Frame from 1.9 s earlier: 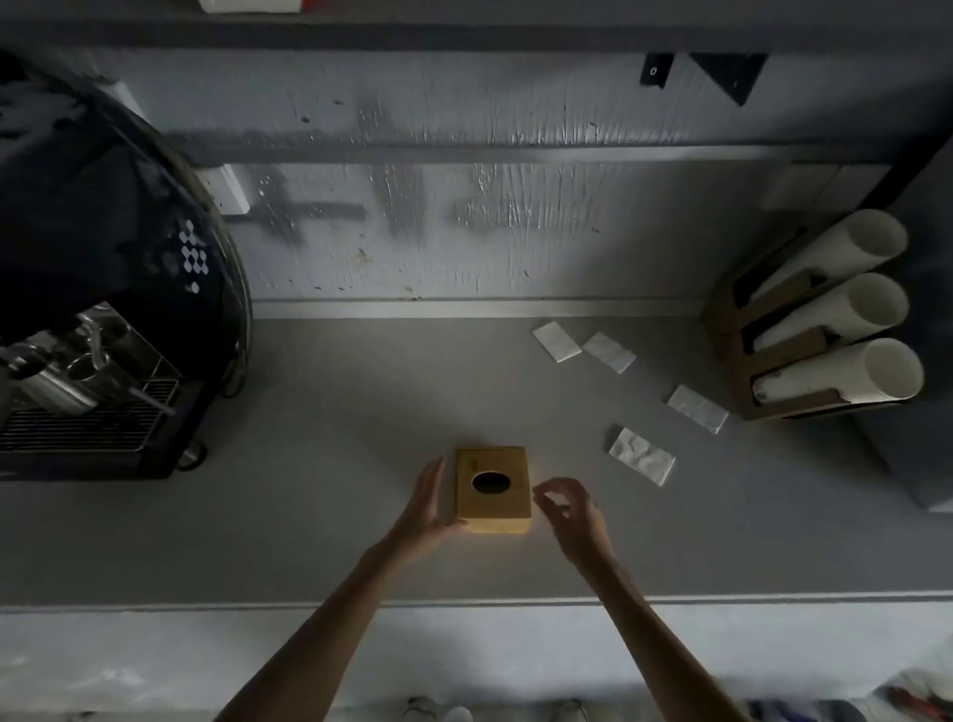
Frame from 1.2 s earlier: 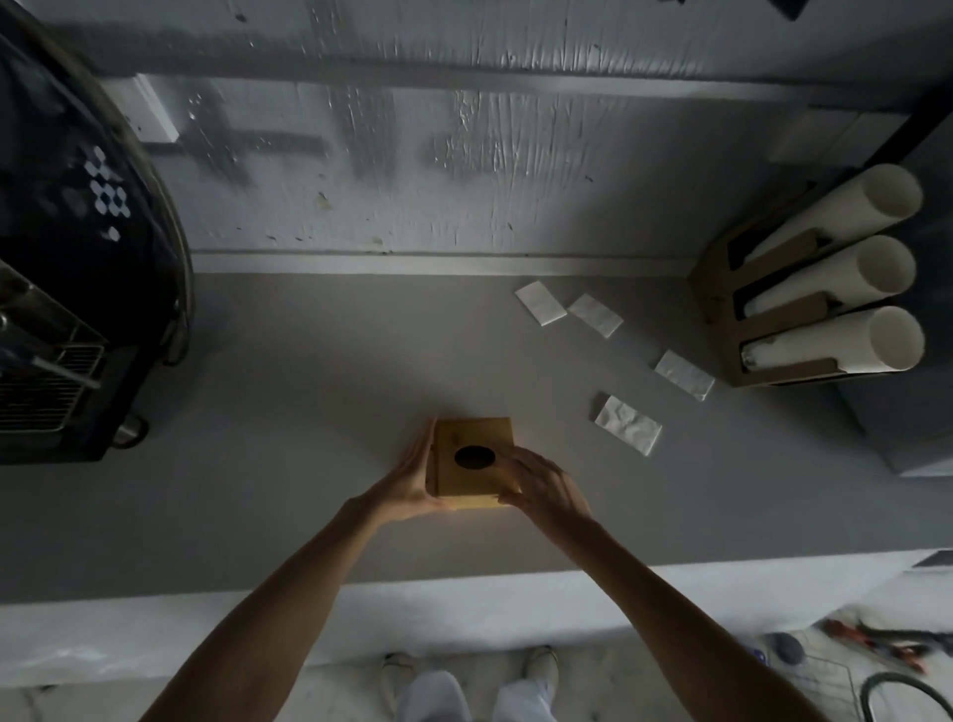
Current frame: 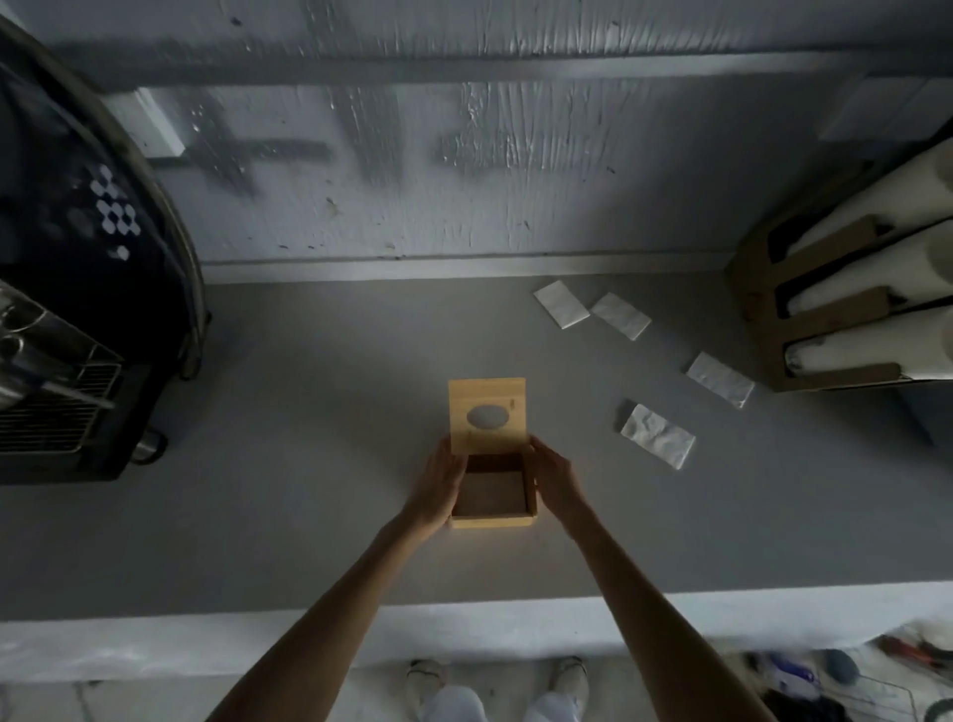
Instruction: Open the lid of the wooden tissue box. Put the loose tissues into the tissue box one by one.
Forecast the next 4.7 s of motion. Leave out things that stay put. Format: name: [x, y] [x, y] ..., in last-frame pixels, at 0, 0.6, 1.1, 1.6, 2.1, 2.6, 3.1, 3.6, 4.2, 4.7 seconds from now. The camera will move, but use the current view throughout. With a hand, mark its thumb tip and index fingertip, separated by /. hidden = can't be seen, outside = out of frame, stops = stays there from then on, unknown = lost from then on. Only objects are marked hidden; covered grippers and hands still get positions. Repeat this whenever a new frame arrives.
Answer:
wooden tissue box with hinged lid: [491, 469] [509, 450] [507, 450] [505, 451] [508, 434] [507, 440] [507, 439] [509, 443] stops
folded white tissue: [721, 380] [721, 380] [708, 367] [718, 386] [519, 445] [495, 471] hidden hidden hidden hidden
left hand: [475, 444]/[471, 439] [475, 413]/[482, 430] [469, 413]/[478, 432] [470, 412]/[476, 433] [472, 414]/[487, 424] [472, 423]/[485, 431] [469, 421]/[486, 423] stops
right hand: [518, 445]/[513, 443] [599, 434]/[587, 431] [714, 381]/[708, 379] [716, 378]/[736, 368] [531, 427]/[520, 421] [514, 458]/[488, 445] [494, 472]/[489, 461] [481, 471]/[475, 460] [662, 421]/[663, 408] [677, 432]/[678, 424]

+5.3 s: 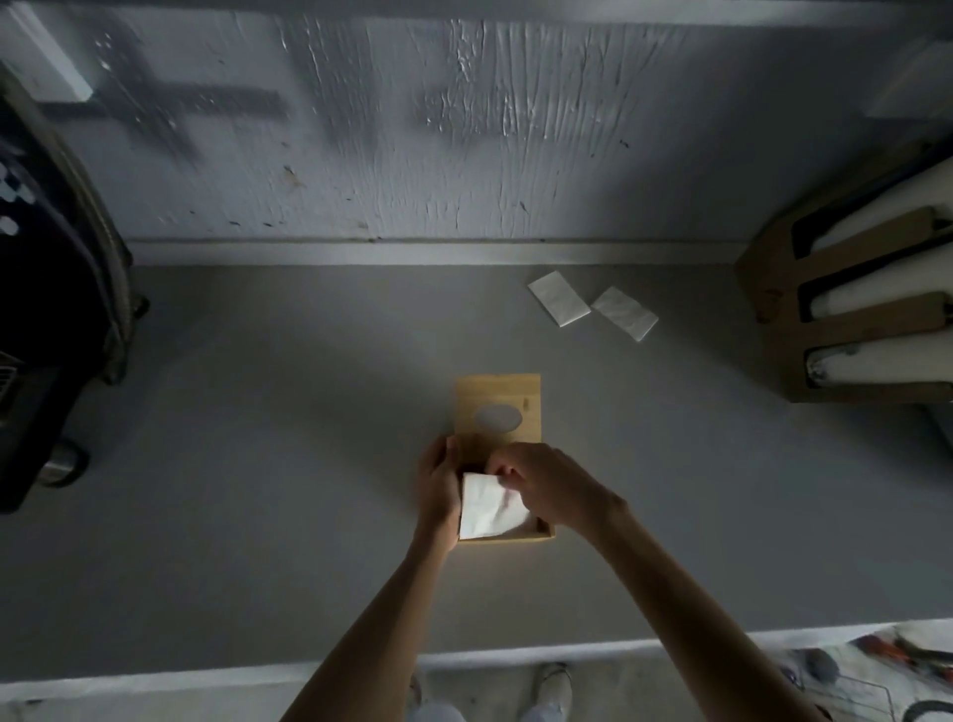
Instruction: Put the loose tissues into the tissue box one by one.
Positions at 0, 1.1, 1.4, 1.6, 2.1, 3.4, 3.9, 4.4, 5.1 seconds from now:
folded white tissue: [558, 298] [558, 298] [558, 298] [558, 298] [547, 314] [475, 504] hidden hidden hidden
folded white tissue: [625, 313] [625, 313] [625, 313] [625, 313] [625, 313] [625, 313] [625, 313] [625, 313] [608, 347]
left hand: [453, 442]/[475, 449] [453, 438]/[476, 440] [454, 438]/[473, 454] [453, 436]/[470, 451] [457, 436]/[465, 462] [455, 439]/[477, 447] [454, 438]/[476, 437] [453, 437]/[473, 447] [455, 436]/[454, 463]
right hand: [502, 477]/[488, 472] [479, 507]/[466, 482] [579, 391]/[569, 386] [583, 315]/[577, 319] [565, 346]/[560, 314] [483, 497]/[489, 480] [470, 499]/[461, 482] [604, 399]/[586, 383] [627, 365]/[626, 357]

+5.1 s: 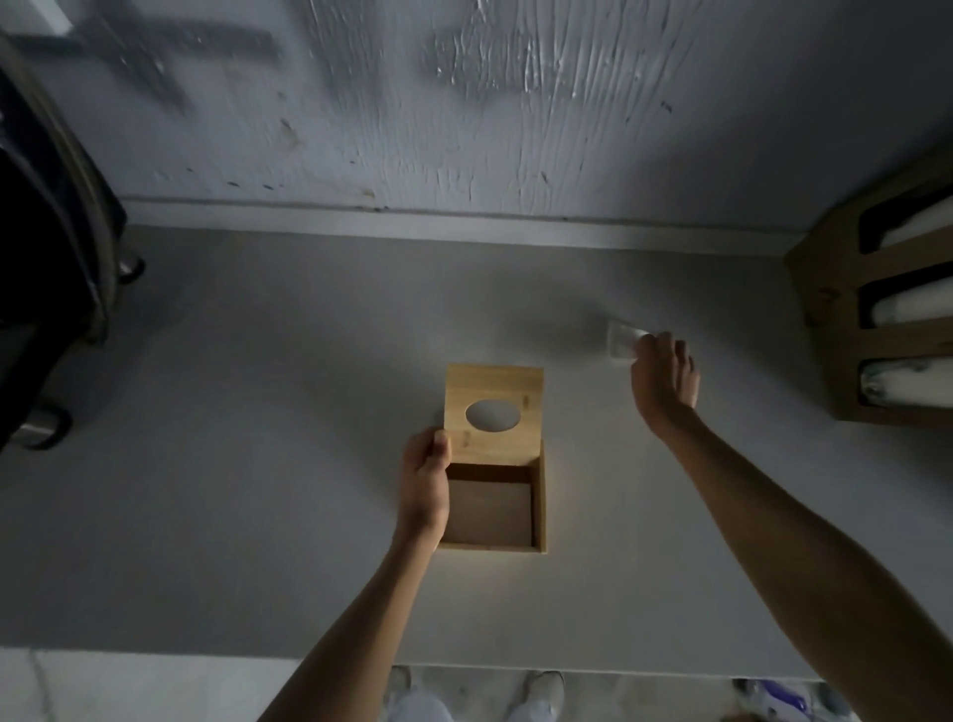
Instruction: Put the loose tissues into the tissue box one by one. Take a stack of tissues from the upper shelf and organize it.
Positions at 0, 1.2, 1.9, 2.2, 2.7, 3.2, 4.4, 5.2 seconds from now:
wooden tissue box with hinged lid: [494, 472] [492, 461] [492, 461] [493, 462] [492, 468] [493, 472] [519, 479] [519, 479]
folded white tissue: [627, 342] [468, 502] hidden hidden hidden hidden hidden hidden
left hand: [444, 430]/[440, 460] [442, 435]/[464, 449] [442, 433]/[466, 433] [441, 432]/[467, 432] [444, 433]/[471, 436] [443, 432]/[470, 440] unknown
right hand: [647, 363]/[647, 355] [490, 492]/[478, 488] [454, 488]/[460, 492] [449, 495]/[450, 491] [444, 533]/[446, 516] [443, 535]/[450, 507] unknown

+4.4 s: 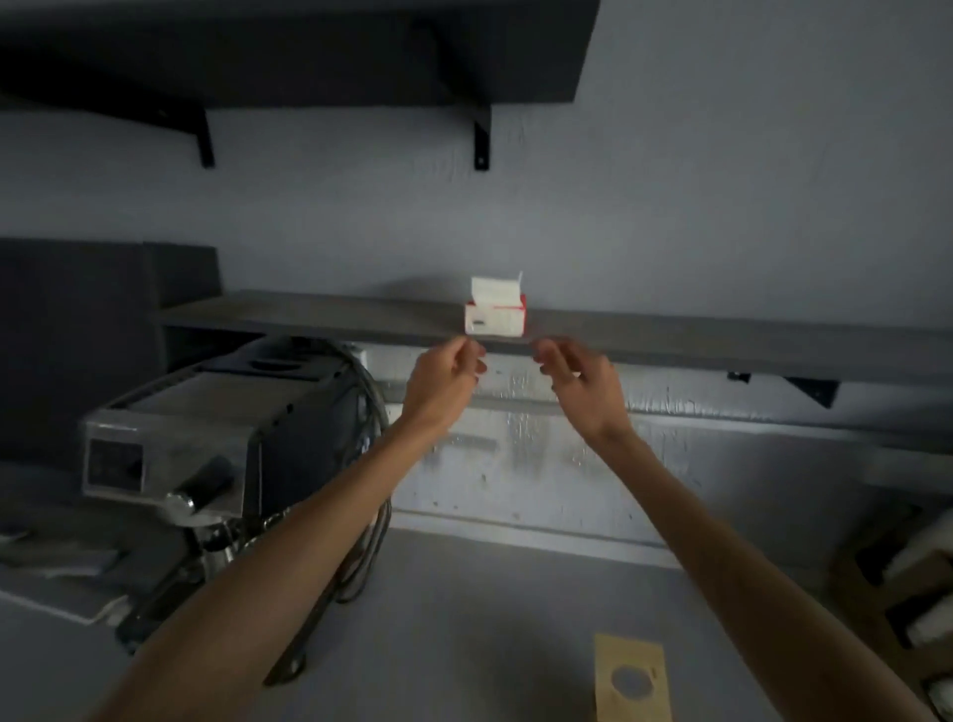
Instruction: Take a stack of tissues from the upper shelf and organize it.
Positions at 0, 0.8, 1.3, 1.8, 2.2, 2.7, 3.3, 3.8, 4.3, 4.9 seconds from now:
stack of white tissues: [496, 292] [498, 299] [497, 288] [503, 280] [592, 256] [823, 365] outside outside outside outside
left hand: [476, 346]/[488, 360] [478, 271]/[484, 296] [478, 290]/[484, 301] [482, 281]/[485, 304] [589, 256]/[553, 257] [813, 386]/[770, 306] outside outside outside outside
right hand: [545, 341]/[535, 352] [525, 272]/[519, 297] [503, 264]/[515, 290] [504, 270]/[512, 277] [591, 279]/[578, 275] [801, 396]/[796, 365] outside outside outside outside

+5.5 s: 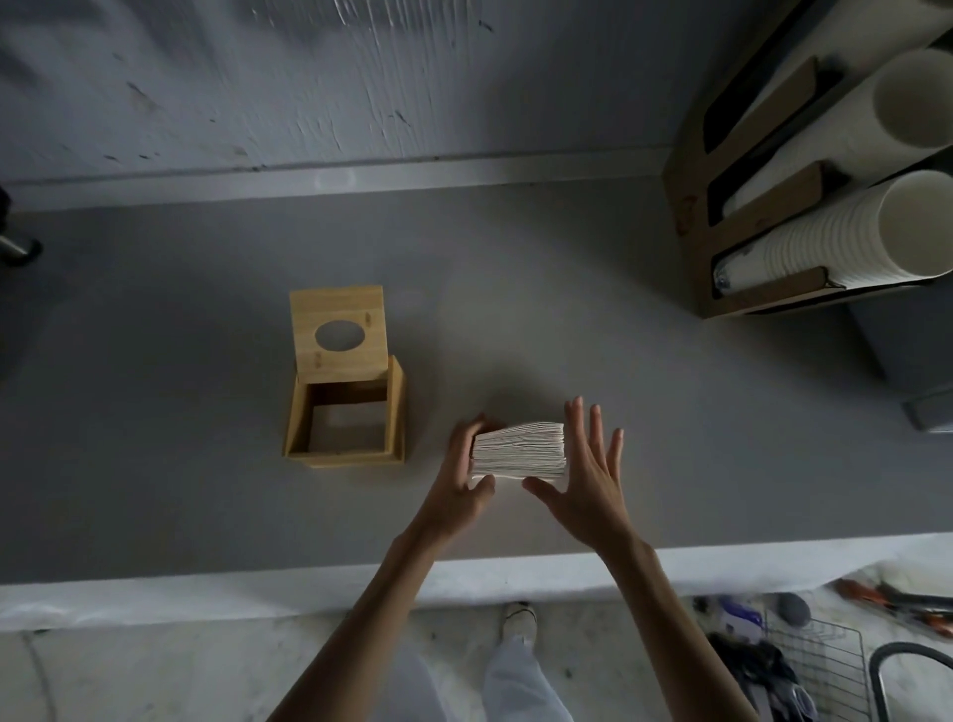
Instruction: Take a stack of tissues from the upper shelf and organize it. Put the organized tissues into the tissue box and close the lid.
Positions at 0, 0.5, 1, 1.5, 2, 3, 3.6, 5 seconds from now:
stack of white tissues: [518, 451] [516, 453] [517, 453] [516, 445] [517, 443] [517, 424] [520, 453] [338, 408]
left hand: [494, 480]/[498, 424] [495, 476]/[489, 407] [496, 476]/[478, 407] [481, 478]/[477, 401] [481, 477]/[479, 403] [496, 446]/[485, 400] [486, 448]/[489, 446] [302, 405]/[307, 410]
right hand: [523, 477]/[573, 403] [519, 476]/[539, 420] [523, 473]/[540, 421] [523, 471]/[543, 416] [518, 472]/[548, 413] [543, 453]/[555, 408] [553, 455]/[549, 447] [364, 400]/[383, 388]

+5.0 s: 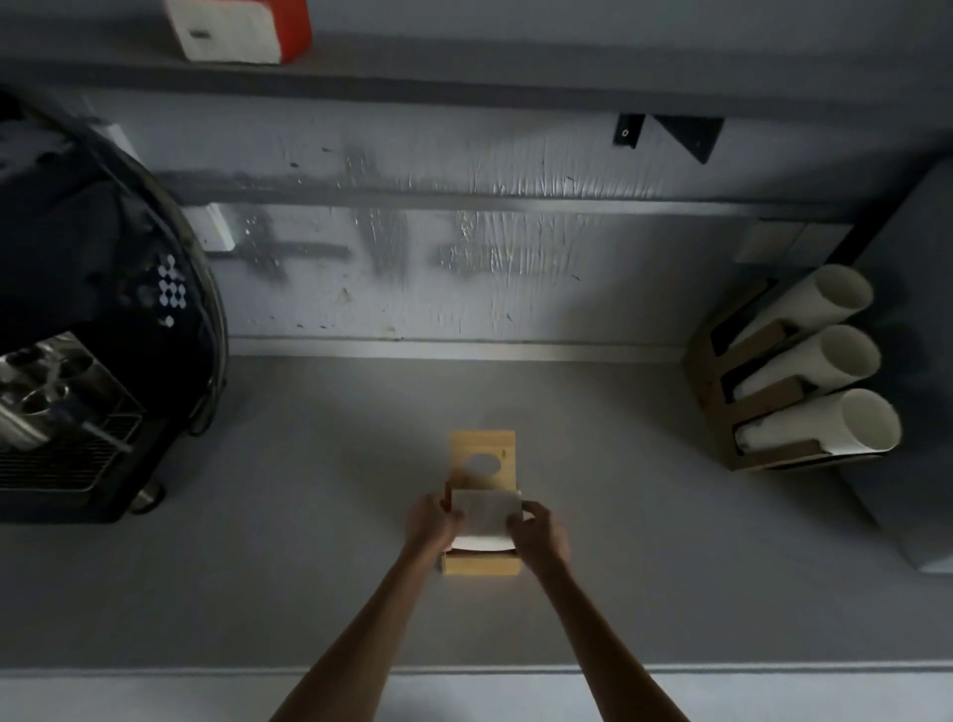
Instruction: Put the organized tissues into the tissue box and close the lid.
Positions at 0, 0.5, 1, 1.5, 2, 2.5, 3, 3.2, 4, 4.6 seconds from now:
wooden tissue box with hinged lid: [482, 503] [482, 503] [482, 503] [482, 503] [482, 503] [482, 503] [482, 503] [482, 503] [482, 503] [481, 526]
left hand: [462, 515]/[461, 520] [454, 520]/[452, 518] [448, 508]/[440, 517] [467, 536]/[468, 519] [477, 540]/[473, 498] [470, 539]/[453, 504] [471, 540]/[457, 512] [459, 537]/[453, 512] [446, 461]/[431, 467] [469, 469]/[477, 478]
right hand: [509, 514]/[514, 507] [513, 524]/[516, 516] [516, 515]/[523, 513] [507, 540]/[504, 514] [523, 579]/[513, 524] [516, 533]/[515, 502] [506, 534]/[506, 504] [512, 534]/[514, 502] [544, 476]/[522, 477] [514, 479]/[512, 485]

